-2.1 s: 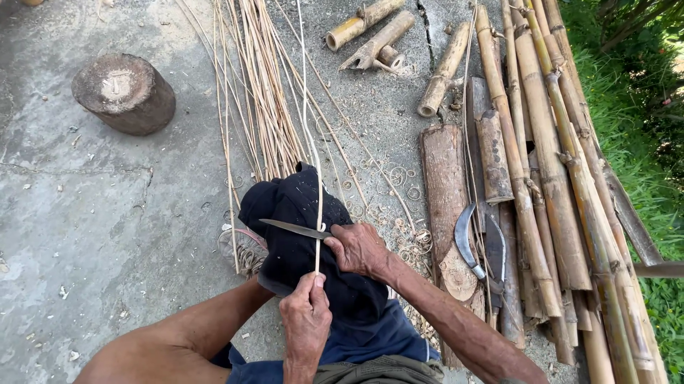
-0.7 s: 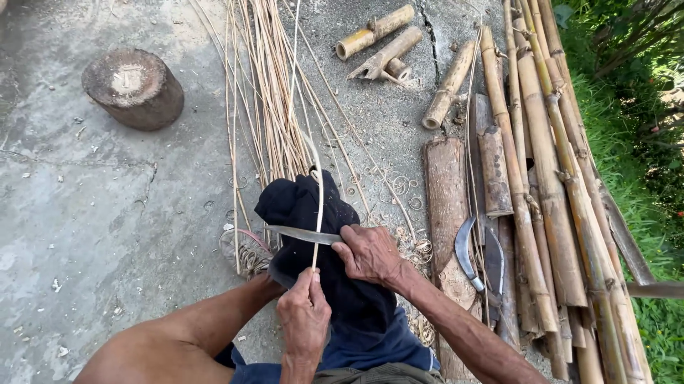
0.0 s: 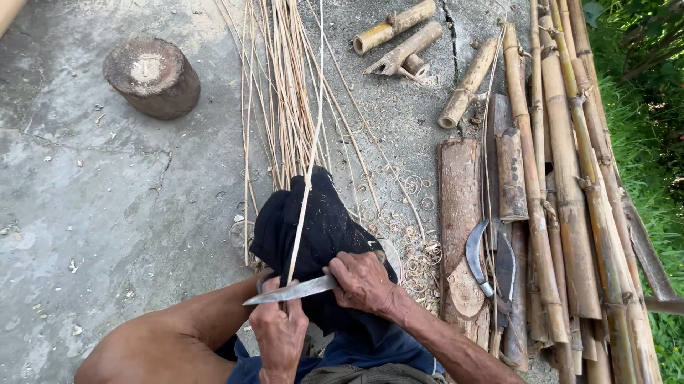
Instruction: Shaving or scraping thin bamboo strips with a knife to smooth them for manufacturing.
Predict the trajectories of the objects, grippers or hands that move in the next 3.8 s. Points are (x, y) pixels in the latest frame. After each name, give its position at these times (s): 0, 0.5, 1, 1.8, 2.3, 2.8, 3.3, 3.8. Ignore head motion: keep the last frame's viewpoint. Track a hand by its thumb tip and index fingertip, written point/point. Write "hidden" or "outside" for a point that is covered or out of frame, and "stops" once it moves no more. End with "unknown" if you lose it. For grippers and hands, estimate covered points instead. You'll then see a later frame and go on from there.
straight-bladed knife: (310, 287) (314, 353) (343, 273) (322, 248) (320, 247) (319, 242) (331, 240) (333, 245)
long thin bamboo strip: (309, 176) (312, 177) (337, 176) (337, 181) (333, 177) (332, 185) (341, 186) (259, 157)
left hand: (293, 286)/(288, 281) (305, 326)/(297, 318) (291, 346)/(278, 329) (326, 270)/(330, 275) (326, 270)/(330, 271) (326, 291)/(330, 289) (297, 276)/(293, 271) (253, 252)/(254, 260)
right hand: (328, 273)/(342, 273) (320, 336)/(335, 332) (353, 280)/(364, 286) (334, 253)/(354, 254) (331, 252)/(352, 251) (333, 245)/(352, 248) (341, 247)/(357, 250) (341, 248)/(358, 251)

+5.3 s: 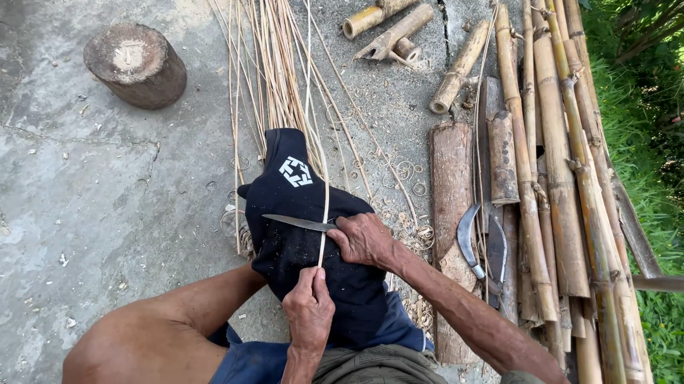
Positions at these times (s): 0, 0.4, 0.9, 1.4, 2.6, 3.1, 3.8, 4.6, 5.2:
straight-bladed knife: (315, 226) (320, 215) (317, 232) (314, 232) (327, 204) (351, 213) (319, 230) (318, 236) (326, 216)
long thin bamboo strip: (325, 171) (333, 183) (318, 163) (321, 169) hidden (343, 168) (329, 159) (329, 161) (335, 159)
left hand: (321, 271)/(321, 271) (318, 311)/(318, 308) (314, 250)/(319, 249) (316, 261)/(321, 263) unknown
right hand: (329, 232)/(347, 236) (335, 225)/(354, 232) (331, 242)/(350, 240) (325, 236)/(347, 234) (341, 216)/(356, 232) (363, 225)/(365, 242) (330, 236)/(350, 244) (332, 242)/(352, 245) (342, 230)/(354, 243)

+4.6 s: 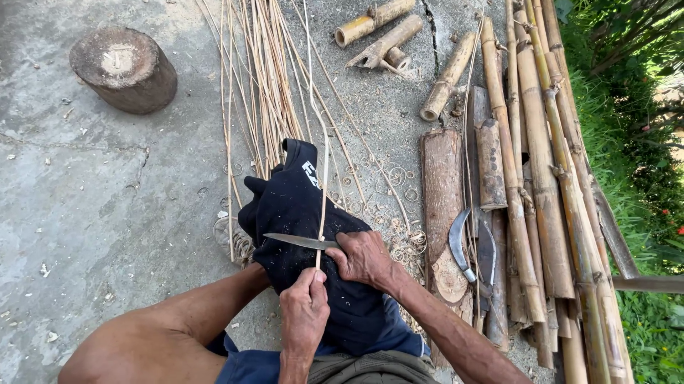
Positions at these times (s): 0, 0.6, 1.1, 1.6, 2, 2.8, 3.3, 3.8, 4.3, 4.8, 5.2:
straight-bladed knife: (315, 244) (322, 225) (343, 213) (313, 239) (315, 235) (353, 216) (319, 229) (317, 232) (313, 243) (322, 230) (341, 210)
long thin bamboo strip: (326, 171) (333, 168) (338, 166) (334, 160) (331, 171) (327, 162) (325, 156) (328, 167) (339, 155) (341, 171) (328, 171)
right hand: (329, 250)/(349, 253) (339, 238)/(351, 251) (357, 228)/(362, 247) (328, 247)/(347, 250) (328, 242)/(346, 247) (360, 221)/(359, 247) (334, 238)/(350, 247) (330, 241)/(348, 250) (329, 249)/(346, 250) (337, 239)/(353, 248) (350, 224)/(356, 245)

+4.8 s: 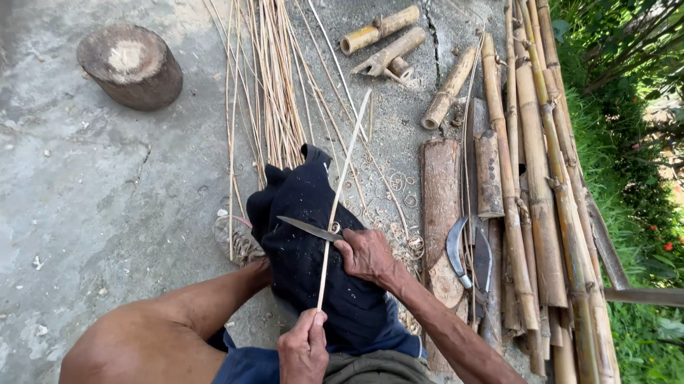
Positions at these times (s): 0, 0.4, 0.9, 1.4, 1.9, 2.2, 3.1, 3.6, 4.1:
straight-bladed knife: (323, 234) (343, 214) (352, 222) (335, 225) (316, 243) (315, 245) (324, 235) (318, 244) (318, 248)
long thin bamboo strip: (344, 176) (332, 175) (311, 174) (327, 174) (326, 178) (334, 178) (337, 190) (339, 177) (336, 181)
right hand: (337, 243)/(353, 253) (352, 228)/(356, 250) (360, 241)/(356, 260) (347, 239)/(353, 252) (331, 249)/(349, 252) (332, 252)/(351, 255) (339, 242)/(353, 251) (331, 252)/(349, 253) (333, 251)/(349, 256)

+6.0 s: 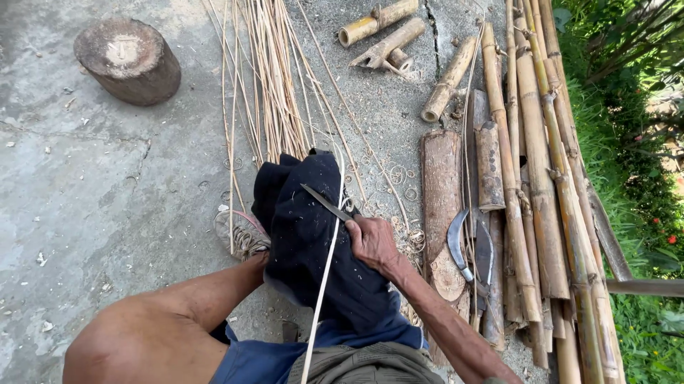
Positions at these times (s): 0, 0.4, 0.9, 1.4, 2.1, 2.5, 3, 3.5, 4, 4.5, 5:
straight-bladed knife: (336, 211) (404, 207) (342, 197) (366, 192) (378, 127) (422, 99) (371, 148) (357, 128) (330, 199) (321, 247) (321, 257)
long thin bamboo strip: hidden hidden hidden (247, 165) (357, 173) (382, 149) (357, 157) (340, 154) (347, 158) (333, 151) (343, 157)
right hand: (351, 221)/(360, 238) (403, 214)/(384, 227) (332, 209)/(333, 194) (349, 204)/(346, 201) (362, 133)/(347, 141) (395, 113)/(390, 115) (358, 148)/(351, 154) (339, 140)/(333, 148) (347, 208)/(346, 223) (335, 251)/(351, 253) (332, 261)/(353, 258)

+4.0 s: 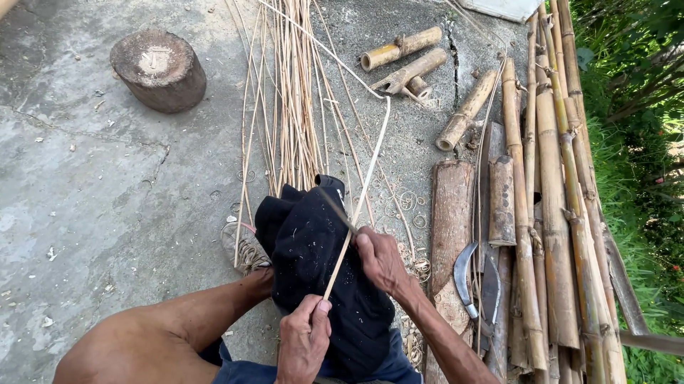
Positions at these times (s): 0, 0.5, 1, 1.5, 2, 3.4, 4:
straight-bladed knife: (346, 221) (332, 270) (331, 279) (334, 279) (334, 258) (332, 263) (342, 258)
long thin bamboo strip: (368, 181) (355, 173) (364, 180) (367, 181) (362, 182) (357, 187) (355, 208)
left hand: (326, 300)/(333, 309) (326, 292)/(330, 303) (330, 295)/(334, 302) (333, 304)/(335, 306) (328, 290)/(330, 295) (331, 313)/(333, 310) (305, 357)/(307, 347)
right hand: (364, 232)/(360, 247) (347, 275)/(363, 278) (343, 285)/(364, 284) (349, 283)/(365, 283) (347, 268)/(367, 268) (344, 271)/(361, 274) (357, 266)/(366, 278)

